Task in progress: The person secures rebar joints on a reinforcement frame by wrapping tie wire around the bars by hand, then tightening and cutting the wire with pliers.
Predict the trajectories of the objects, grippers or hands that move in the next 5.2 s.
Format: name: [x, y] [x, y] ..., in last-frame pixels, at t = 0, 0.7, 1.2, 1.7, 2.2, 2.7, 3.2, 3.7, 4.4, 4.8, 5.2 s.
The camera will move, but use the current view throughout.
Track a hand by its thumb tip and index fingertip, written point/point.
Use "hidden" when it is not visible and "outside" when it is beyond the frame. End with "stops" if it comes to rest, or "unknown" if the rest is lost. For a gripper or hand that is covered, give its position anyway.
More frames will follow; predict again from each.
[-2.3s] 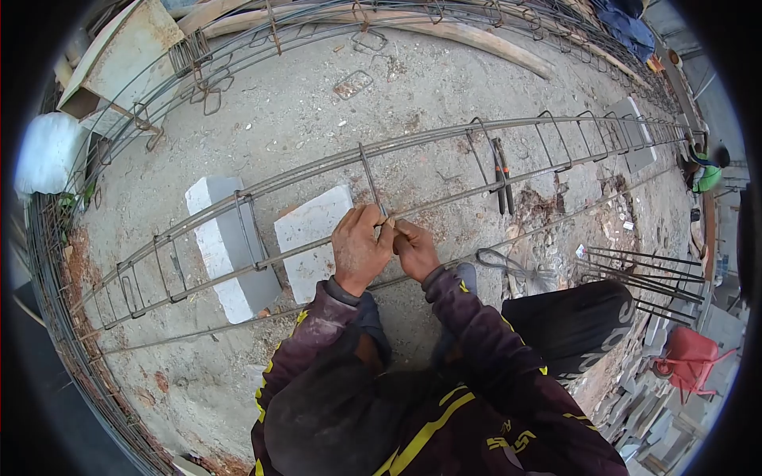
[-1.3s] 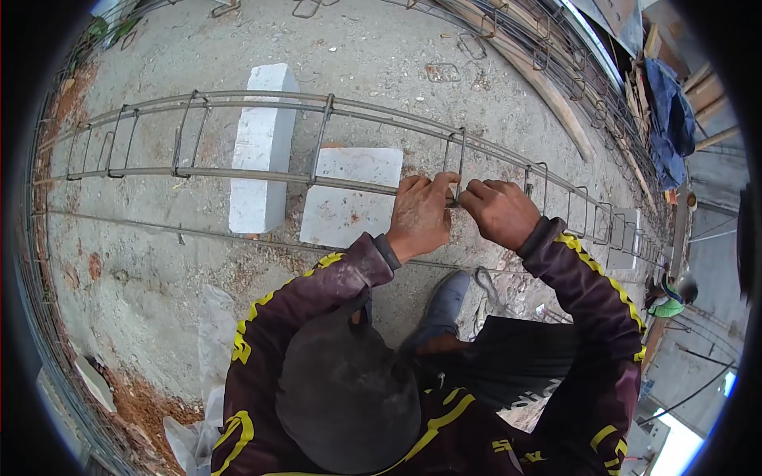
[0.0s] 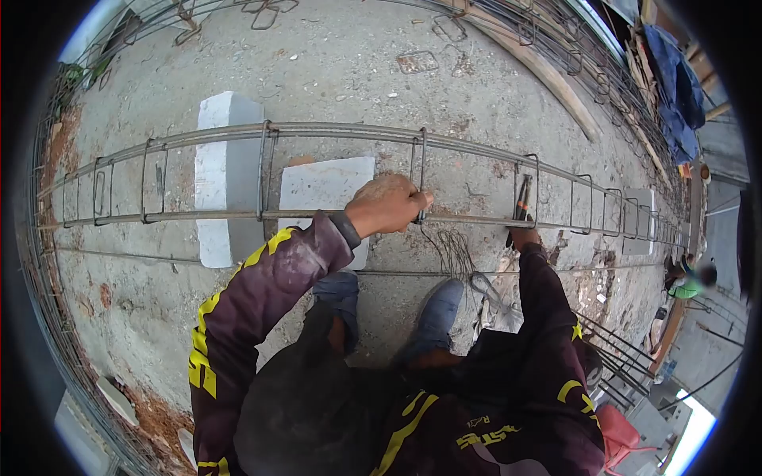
pliers with black and orange handles: [522, 209] [533, 255] [481, 221] [472, 223] [471, 235] [479, 161] [477, 161] [481, 166] [441, 284] [474, 265] [436, 290]
bundle of thin tie wire: [448, 246] [460, 246] [462, 253] [458, 252] [457, 249] [451, 194] [454, 189] [458, 190] [429, 241] [429, 242] [419, 257]
right hand: [504, 223]/[519, 215] [572, 284]/[552, 256] [546, 233]/[478, 194] [538, 246]/[468, 199] [516, 245]/[511, 219] [498, 128]/[486, 125] [505, 140]/[488, 130] [503, 146]/[492, 138] [463, 352]/[460, 330] [503, 311]/[502, 276] [437, 327]/[441, 329]

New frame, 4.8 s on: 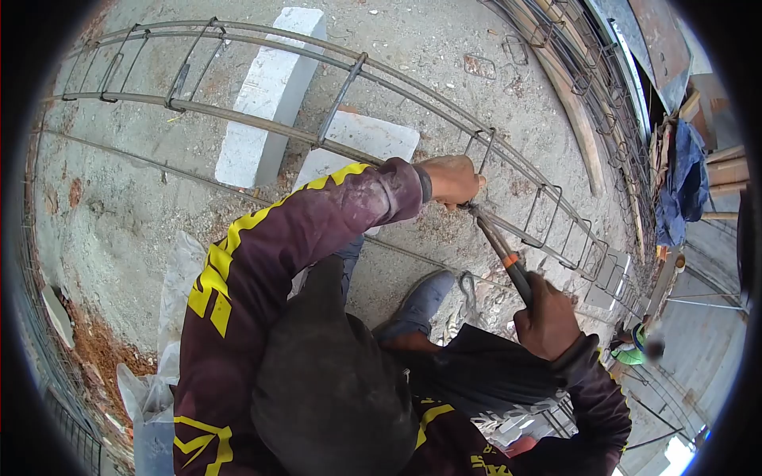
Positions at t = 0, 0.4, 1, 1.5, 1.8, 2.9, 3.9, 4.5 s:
pliers with black and orange handles: [510, 259] [484, 271] [436, 257] [468, 277] [478, 274] [532, 189] [489, 285] [490, 275]
bundle of thin tie wire: [468, 228] [452, 239] [430, 228] [469, 245] [466, 249] [508, 195] [515, 263] [510, 262]
left hand: [485, 179]/[453, 199] [482, 180]/[450, 194] [482, 180]/[451, 190] [482, 183]/[447, 202] [482, 178]/[447, 196] [487, 173]/[456, 201] [492, 293]/[495, 286] [491, 288]/[493, 281]
right hand: [523, 307]/[527, 277] [468, 307]/[466, 310] [416, 264]/[418, 264] [453, 321]/[441, 309] [468, 316]/[494, 293] [573, 181]/[565, 172] [496, 320]/[476, 329] [487, 314]/[490, 321]

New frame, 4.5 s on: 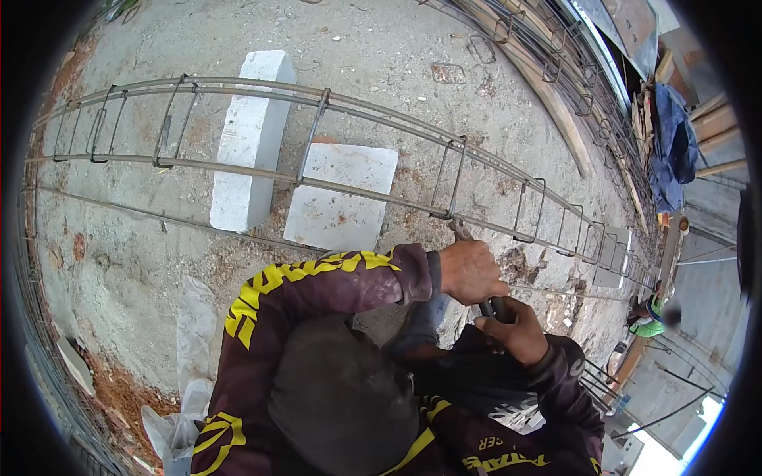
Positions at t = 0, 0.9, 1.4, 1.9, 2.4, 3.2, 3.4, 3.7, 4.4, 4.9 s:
pliers with black and orange handles: [481, 280] [460, 281] [462, 280] [455, 281] [444, 280] [468, 281] [463, 281] [462, 278] [467, 286] [459, 287]
bundle of thin tie wire: [500, 264] [492, 265] [480, 262] [480, 272] [468, 256] [481, 266] [480, 266] [482, 262] [477, 265] [459, 260]
left hand: [485, 292]/[485, 285] [476, 232]/[501, 252] [478, 239]/[487, 241] [472, 237]/[474, 266] [469, 232]/[464, 259] [482, 235]/[484, 250] [472, 242]/[487, 250] [476, 233]/[486, 252] [468, 253]/[473, 251] [464, 250]/[461, 247]
right hand: [482, 318]/[487, 324] [469, 322]/[469, 340] [460, 314]/[471, 306] [478, 310]/[440, 327] [428, 311]/[435, 330] [458, 314]/[473, 313] [455, 322]/[453, 330] [457, 313]/[470, 300] [474, 320]/[435, 319] [433, 309]/[455, 296]

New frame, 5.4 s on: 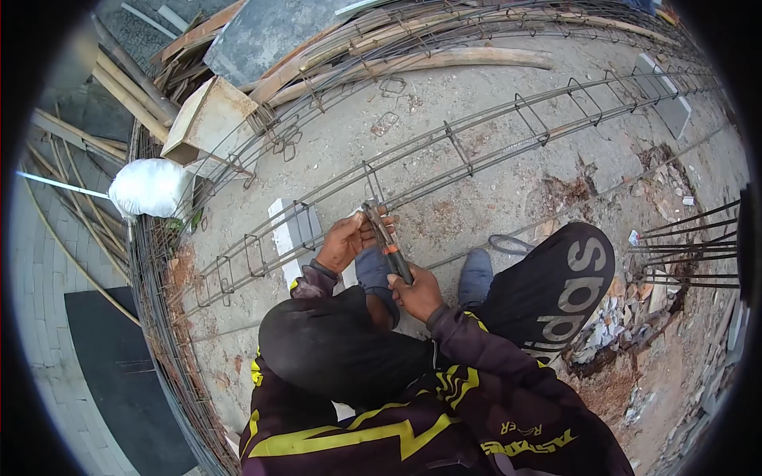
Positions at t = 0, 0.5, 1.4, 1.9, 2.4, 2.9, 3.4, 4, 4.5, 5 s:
pliers with black and orange handles: [391, 249] [422, 190] [443, 194] [525, 150] [526, 176] [467, 249] [482, 248] stops
bundle of thin tie wire: [383, 228] [363, 192] [375, 168] [360, 171] [359, 167] [364, 167] [382, 174] [362, 172] stops
left hand: [361, 215]/[382, 211] [346, 163]/[356, 171] [359, 153]/[361, 160] [346, 157]/[349, 164] [344, 152]/[347, 158] [349, 151]/[352, 158] [337, 161]/[343, 165] [349, 162]/[355, 167] [341, 155]/[341, 162] [360, 159]/[362, 169]
right hand: [389, 279]/[391, 274] [424, 223]/[403, 180] [414, 172]/[411, 163] [483, 150]/[482, 120] [483, 171]/[480, 144] [432, 238]/[428, 207] [398, 174]/[401, 178] [368, 182]/[366, 175] [365, 178]/[368, 175] [358, 181]/[366, 177]

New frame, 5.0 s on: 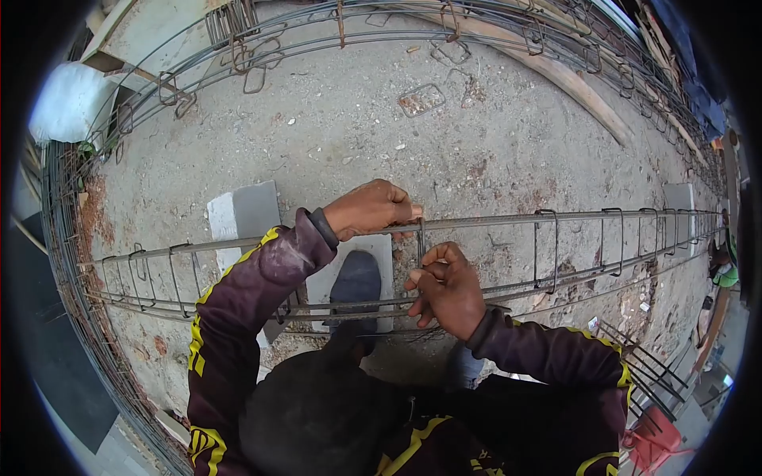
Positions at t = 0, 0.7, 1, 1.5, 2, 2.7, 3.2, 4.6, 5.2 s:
bundle of thin tie wire: [419, 253] [419, 245] [420, 244] [421, 237] [429, 200] [448, 207] [454, 218] [430, 231] [427, 228]
left hand: [419, 214]/[412, 227] [431, 212]/[416, 216] [426, 213]/[410, 212] [425, 207]/[415, 210] [425, 222]/[416, 216] [426, 220]/[433, 207] [428, 220]/[430, 215] [425, 219]/[423, 219] [414, 239]/[413, 180]
right hand: [415, 273]/[424, 262] [412, 269]/[421, 254] [421, 275]/[434, 251] [434, 272]/[435, 255] [442, 192]/[442, 189] [468, 144]/[459, 194] [458, 161]/[460, 212] [431, 260]/[425, 240] [444, 235]/[440, 229]

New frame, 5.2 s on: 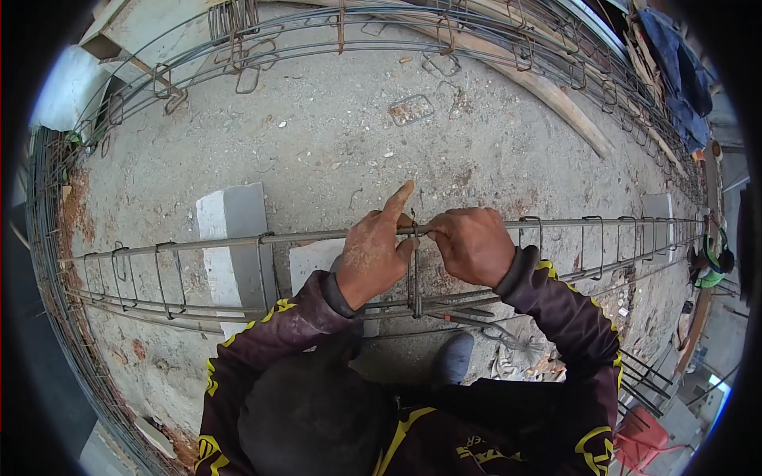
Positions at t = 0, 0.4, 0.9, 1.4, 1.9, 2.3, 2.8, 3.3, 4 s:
pliers with black and orange handles: [454, 315] [454, 315] [454, 315] [454, 315] [446, 319] [476, 331] [524, 191] [448, 160] [443, 162]
bundle of thin tie wire: [423, 230] [411, 204] [458, 228] [420, 231] [462, 195] stops
left hand: [409, 241]/[410, 184] [409, 236]/[397, 191] [405, 227]/[398, 190] [411, 235]/[406, 201] [413, 266]/[405, 268] [414, 236]/[417, 240] stops
right hand: [438, 237]/[433, 232] [421, 197]/[411, 188] [424, 225]/[435, 217] [491, 371]/[482, 372] [461, 337]/[461, 310] [485, 349]/[482, 333] [572, 183]/[522, 157] [472, 121]/[423, 131] [460, 123]/[426, 121]

